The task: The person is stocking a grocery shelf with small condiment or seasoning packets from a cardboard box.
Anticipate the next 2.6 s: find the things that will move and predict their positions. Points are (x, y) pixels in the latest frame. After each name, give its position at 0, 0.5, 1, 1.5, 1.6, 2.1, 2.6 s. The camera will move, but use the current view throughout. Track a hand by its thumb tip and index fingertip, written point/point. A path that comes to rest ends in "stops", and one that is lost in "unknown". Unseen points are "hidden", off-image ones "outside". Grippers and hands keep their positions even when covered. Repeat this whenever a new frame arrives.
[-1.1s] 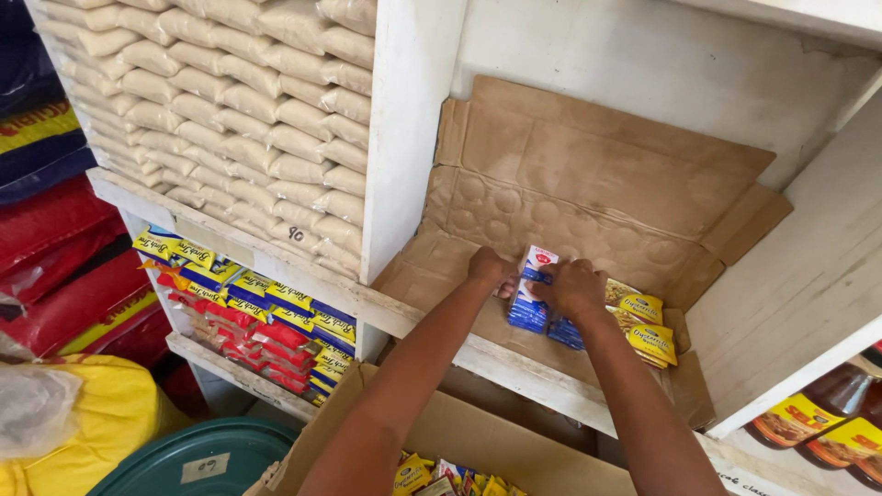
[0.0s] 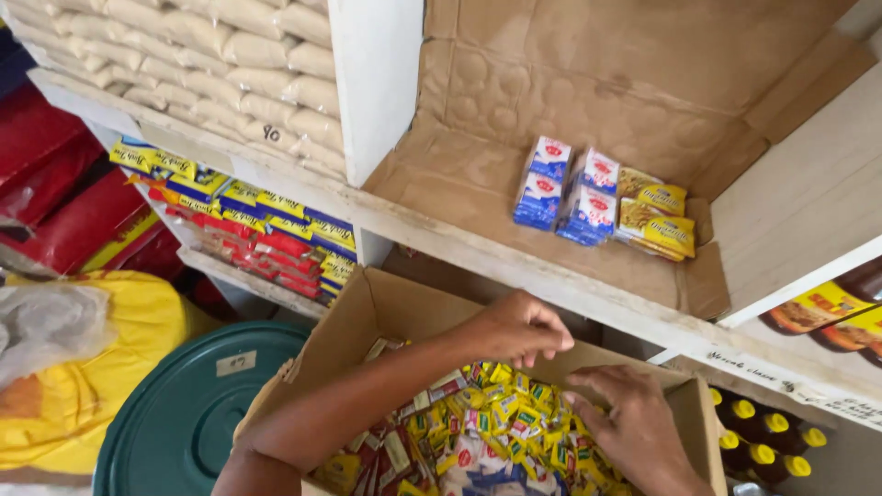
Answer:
left hand: (567, 339)/(565, 341) (524, 430)/(527, 433) outside outside outside outside outside/(465, 485)
right hand: (572, 399)/(573, 379) (546, 470)/(546, 456) (553, 474)/(552, 463) (555, 467)/(560, 457) (556, 466)/(560, 455) (556, 466)/(559, 452) outside/(508, 495)

